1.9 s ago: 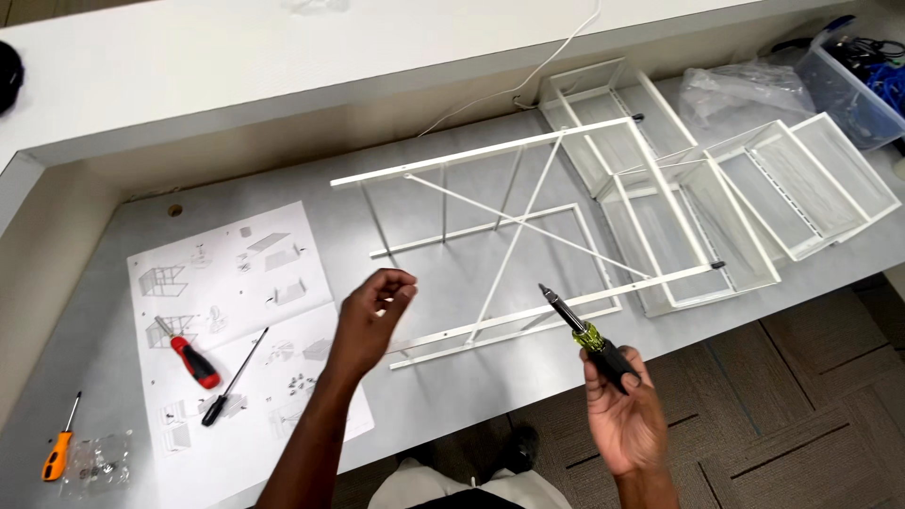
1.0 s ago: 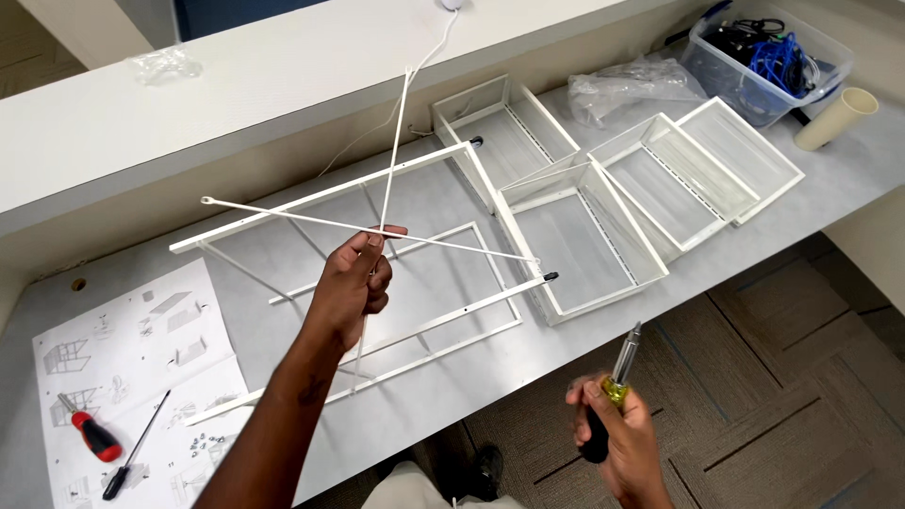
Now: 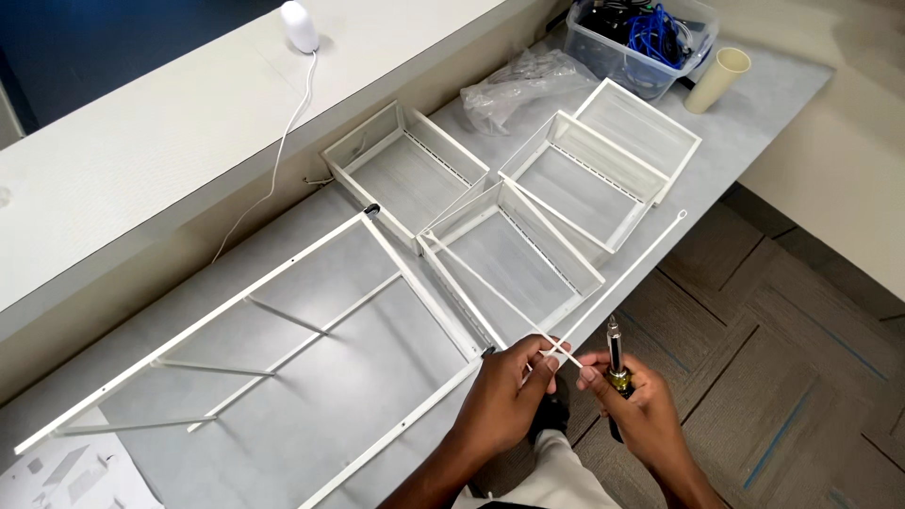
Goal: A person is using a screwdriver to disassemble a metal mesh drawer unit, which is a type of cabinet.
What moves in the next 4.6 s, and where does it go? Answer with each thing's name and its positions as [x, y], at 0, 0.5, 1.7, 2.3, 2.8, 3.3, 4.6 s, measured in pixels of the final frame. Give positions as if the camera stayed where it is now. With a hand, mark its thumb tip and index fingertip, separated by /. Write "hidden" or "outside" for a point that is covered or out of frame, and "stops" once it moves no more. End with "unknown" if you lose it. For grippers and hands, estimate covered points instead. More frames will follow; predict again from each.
black and yellow-green screwdriver: [617, 376] [718, 193] [656, 167] [684, 138] [561, 293] [510, 358] [465, 372]
white X-shaped cross brace: [557, 346] [681, 159] [638, 146] stops
white metal drawer unit frame: [269, 385] [269, 385] [269, 385] [269, 385] [269, 385] [282, 406] [263, 413]
small black caster wheel: [372, 209] [372, 209] [372, 209] [372, 209] [372, 209] [372, 209] [348, 231]
left hand: [555, 358]/[570, 355] [611, 260]/[587, 236] [636, 255]/[631, 243] [632, 245]/[627, 233] [525, 314]/[533, 309] [471, 377]/[456, 390] [443, 402]/[425, 419]
right hand: [584, 372]/[579, 365] [697, 186]/[694, 180] [644, 158]/[658, 156] [676, 124]/[676, 124] [545, 286]/[542, 294] [474, 369]/[474, 369] [445, 398]/[458, 394]

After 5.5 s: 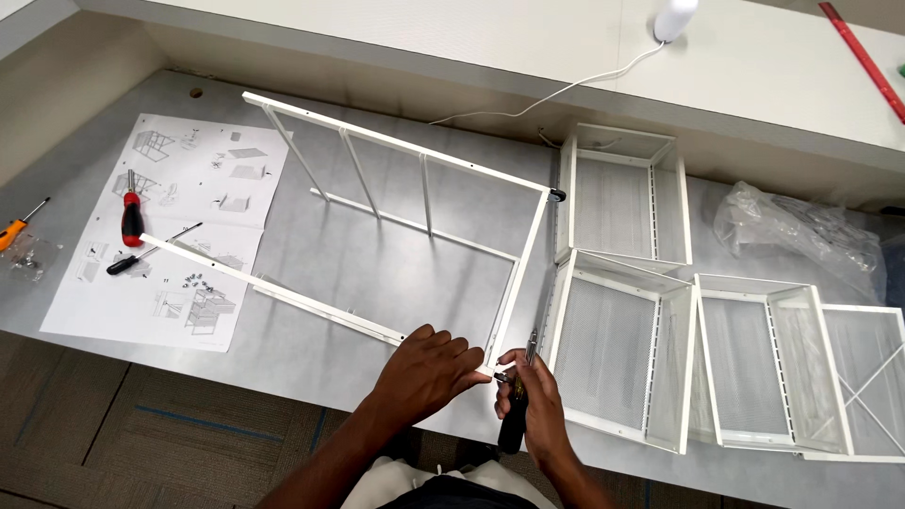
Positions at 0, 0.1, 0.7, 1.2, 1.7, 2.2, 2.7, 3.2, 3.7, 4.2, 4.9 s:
black and yellow-green screwdriver: [520, 392] [511, 391] [518, 372] stops
white metal drawer unit frame: [375, 243] [375, 244] [375, 243] [369, 241] [373, 241] [376, 240] [393, 241] [308, 227] [316, 229] [339, 249] [328, 265]
small black caster wheel: [502, 376] [502, 378] [502, 374] hidden hidden hidden hidden [569, 404] [580, 391] [577, 288] hidden
small black caster wheel: [559, 194] [558, 195] [556, 191] [555, 191] [556, 192] [558, 194] [577, 204] [490, 158] [504, 162] [533, 188] [526, 209]
left hand: [488, 377]/[462, 370] [487, 377]/[461, 370] [489, 377]/[461, 368] [487, 373]/[464, 363] [486, 378]/[454, 364] [484, 381]/[455, 365] [493, 388]/[464, 370] [433, 343]/[397, 335] [444, 346]/[411, 336] [479, 388]/[445, 372] [525, 205]/[513, 190]
right hand: [518, 357]/[501, 365] [516, 367]/[496, 367] [516, 367]/[525, 360] [489, 365]/[491, 394] [492, 366]/[503, 398] [494, 370]/[505, 399] [506, 377]/[516, 406] [572, 401]/[579, 438] [562, 361]/[548, 380] [568, 273]/[556, 286] [525, 186]/[521, 207]

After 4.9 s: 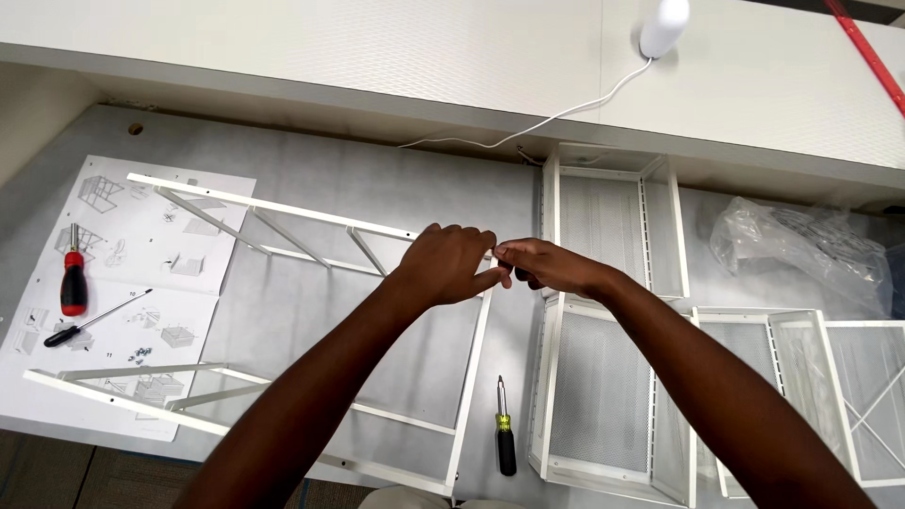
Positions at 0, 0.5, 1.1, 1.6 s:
white metal drawer unit frame: [290, 332] [293, 327] [280, 310] [295, 327]
small black caster wheel: [505, 259] [507, 271] [584, 299] [582, 370]
left hand: [500, 273]/[487, 249] [502, 281]/[483, 273] [450, 250]/[429, 250] [493, 260]/[473, 251]
right hand: [499, 253]/[496, 276] [502, 261]/[513, 290] [586, 300]/[583, 320] [567, 345]/[571, 374]

